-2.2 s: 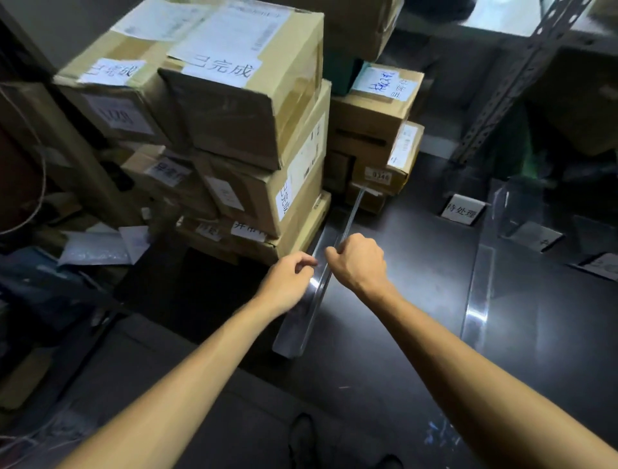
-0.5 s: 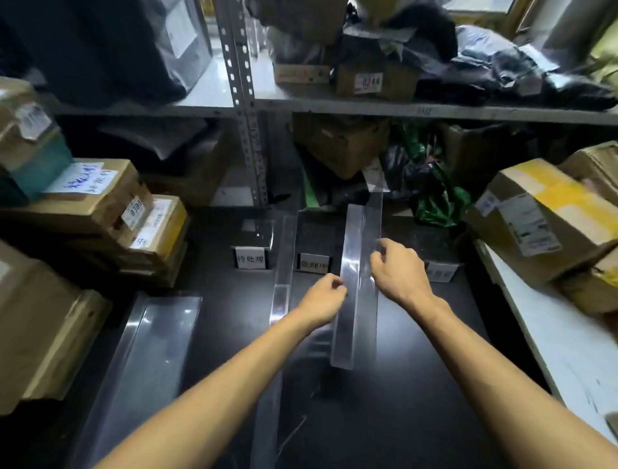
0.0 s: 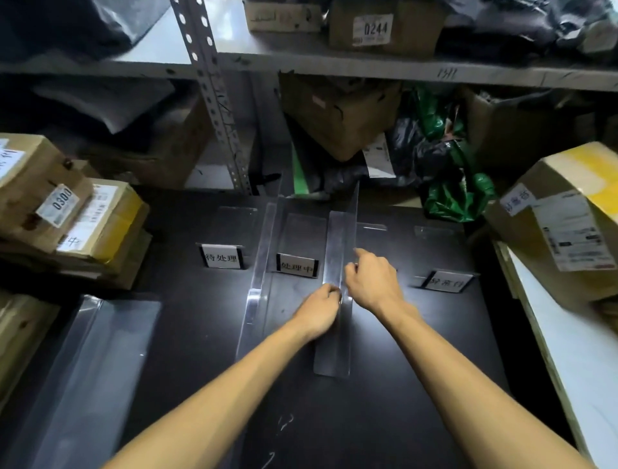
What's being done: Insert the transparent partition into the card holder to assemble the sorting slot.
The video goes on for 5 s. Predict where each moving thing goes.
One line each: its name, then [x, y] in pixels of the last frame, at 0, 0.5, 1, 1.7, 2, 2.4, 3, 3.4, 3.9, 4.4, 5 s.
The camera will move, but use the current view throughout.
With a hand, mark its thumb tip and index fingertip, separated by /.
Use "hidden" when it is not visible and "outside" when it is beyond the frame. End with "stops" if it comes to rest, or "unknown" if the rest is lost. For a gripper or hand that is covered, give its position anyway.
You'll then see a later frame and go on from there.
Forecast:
clear plastic L-shaped partition: [89, 387] [89, 387] [89, 387] [89, 387] [89, 387] [89, 387] [97, 416] [93, 402] [177, 396] [337, 424] [319, 435]
left hand: [335, 289]/[343, 291] [343, 285]/[350, 296] [344, 281]/[349, 285] [200, 292]/[228, 283] outside/[31, 392] [7, 412]/[29, 395] [35, 397]/[46, 367] [31, 395]/[41, 366] [114, 384]/[135, 341] [301, 408]/[310, 351] [304, 420]/[321, 385]
right hand: [356, 262]/[354, 255] [352, 257]/[351, 259] [349, 252]/[360, 251] [194, 258]/[200, 283] outside/[31, 365] [89, 381]/[115, 385] [120, 384]/[122, 383] [72, 373]/[72, 369] [191, 377]/[175, 374] [392, 381]/[379, 384] [346, 405]/[346, 413]

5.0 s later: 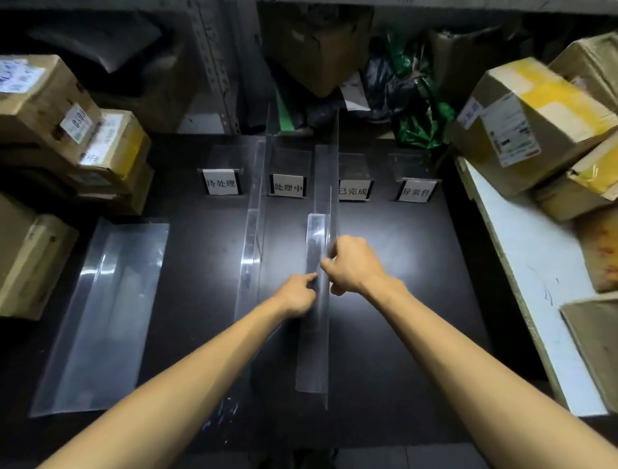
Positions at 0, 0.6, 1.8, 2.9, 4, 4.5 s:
clear plastic L-shaped partition: [317, 302] [330, 303] [322, 278] stops
clear plastic L-shaped partition: [106, 314] [106, 314] [106, 314] [81, 320] [14, 305] [71, 315]
left hand: [303, 292]/[316, 273] [325, 295]/[332, 279] [9, 292]/[32, 273] [54, 317]/[69, 293] [32, 283]/[37, 288] [85, 282]/[76, 297]
right hand: [336, 264]/[336, 271] [344, 256]/[347, 264] [32, 259]/[44, 280] [104, 290]/[108, 296] outside/[4, 243] [52, 227]/[64, 223]

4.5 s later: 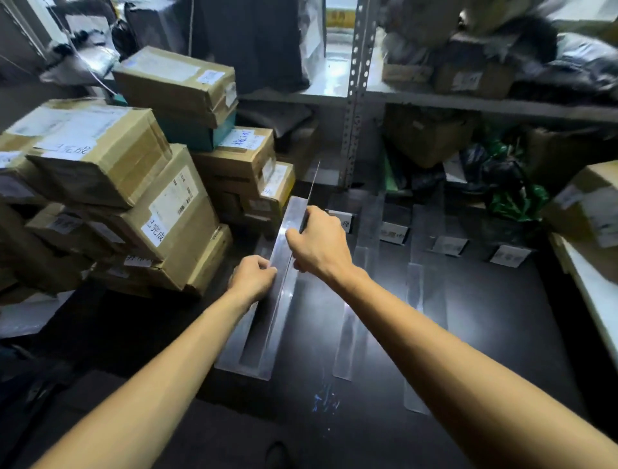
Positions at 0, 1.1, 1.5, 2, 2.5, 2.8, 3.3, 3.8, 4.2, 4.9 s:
clear plastic L-shaped partition: [285, 285] [515, 257] [498, 256] [484, 263] stops
clear plastic L-shaped partition: hidden [258, 290] [258, 290] [258, 290] [258, 290] [258, 290] [258, 290] [258, 290] [258, 290] [261, 318]
left hand: [273, 271]/[272, 278] [513, 254]/[512, 252] [494, 259]/[496, 260] [486, 257]/[491, 261] [489, 258]/[485, 264] [506, 224]/[511, 229] [402, 200]/[418, 197] [224, 243]/[241, 238] [234, 256]/[245, 251] [240, 281]/[243, 271]
right hand: [295, 230]/[296, 229] [542, 216]/[530, 205] [520, 224]/[518, 204] [503, 230]/[500, 214] [501, 229]/[510, 216] [521, 204]/[514, 196] [431, 178]/[418, 184] [287, 216]/[281, 225] [271, 238]/[271, 246] [280, 273]/[290, 274]

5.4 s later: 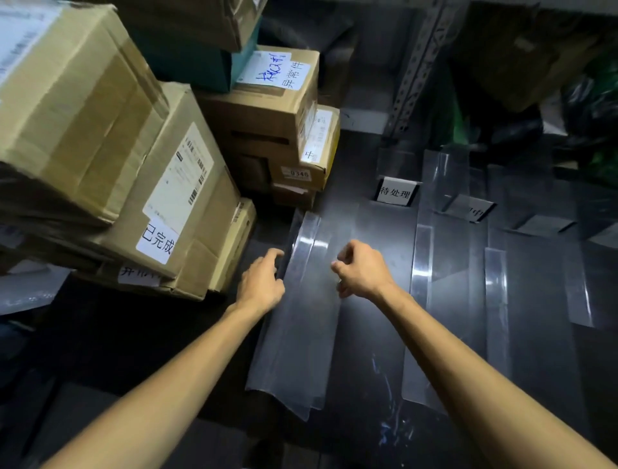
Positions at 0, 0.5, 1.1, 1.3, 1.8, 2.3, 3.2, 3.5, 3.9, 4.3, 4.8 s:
clear plastic L-shaped partition: [301, 314] [356, 318] [525, 328] outside outside [585, 371] [586, 372] [591, 352] stops
left hand: [279, 278]/[280, 255] [325, 271]/[323, 254] [518, 285]/[527, 281] outside outside [607, 361]/[593, 326] [596, 366]/[594, 334] [615, 342]/[600, 315] outside [480, 270]/[505, 257] [262, 259]/[283, 258]
right hand: [340, 265]/[342, 267] [409, 272]/[404, 268] outside outside outside outside outside outside outside [608, 262]/[551, 267] [334, 236]/[324, 241]

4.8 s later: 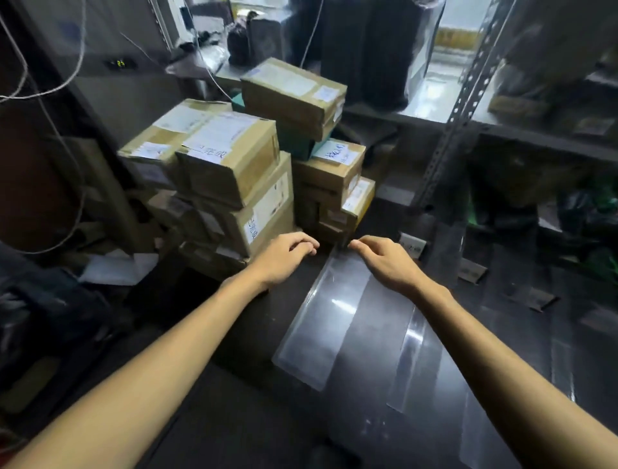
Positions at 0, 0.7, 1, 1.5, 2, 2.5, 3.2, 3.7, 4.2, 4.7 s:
clear plastic L-shaped partition: [323, 317] [323, 317] [323, 312] [309, 301] [304, 294] [304, 283] [394, 333] outside outside outside
left hand: [309, 246]/[320, 249] [323, 281]/[321, 269] [320, 278]/[319, 272] [316, 277]/[316, 265] [314, 274]/[314, 276] [306, 260]/[307, 258] [389, 281]/[395, 291] [598, 343]/[601, 336] outside outside
right hand: [351, 239]/[346, 246] [350, 285]/[366, 275] [354, 285]/[371, 281] [343, 263]/[350, 257] [323, 247]/[332, 242] [328, 237]/[334, 234] [459, 262]/[463, 268] outside outside outside

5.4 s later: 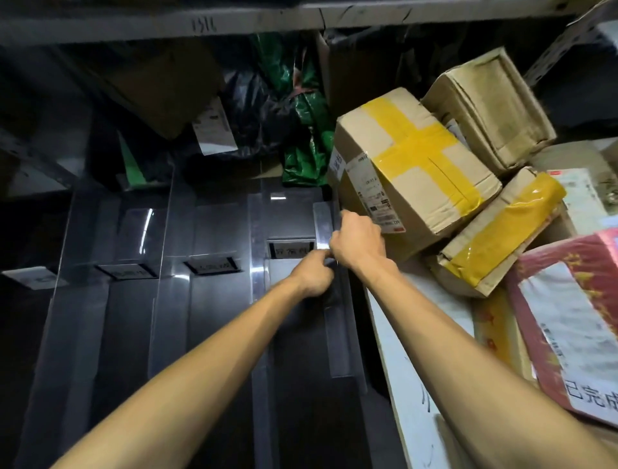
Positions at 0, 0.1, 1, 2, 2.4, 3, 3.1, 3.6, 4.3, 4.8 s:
left hand: [323, 269]/[335, 271] [324, 270]/[335, 271] [330, 268]/[341, 259] [320, 266]/[334, 254] [162, 341]/[187, 310] outside outside outside outside outside
right hand: [342, 233]/[342, 221] [341, 231]/[343, 222] [346, 220]/[349, 221] [318, 235]/[323, 231] [185, 326]/[184, 329] outside outside outside outside outside

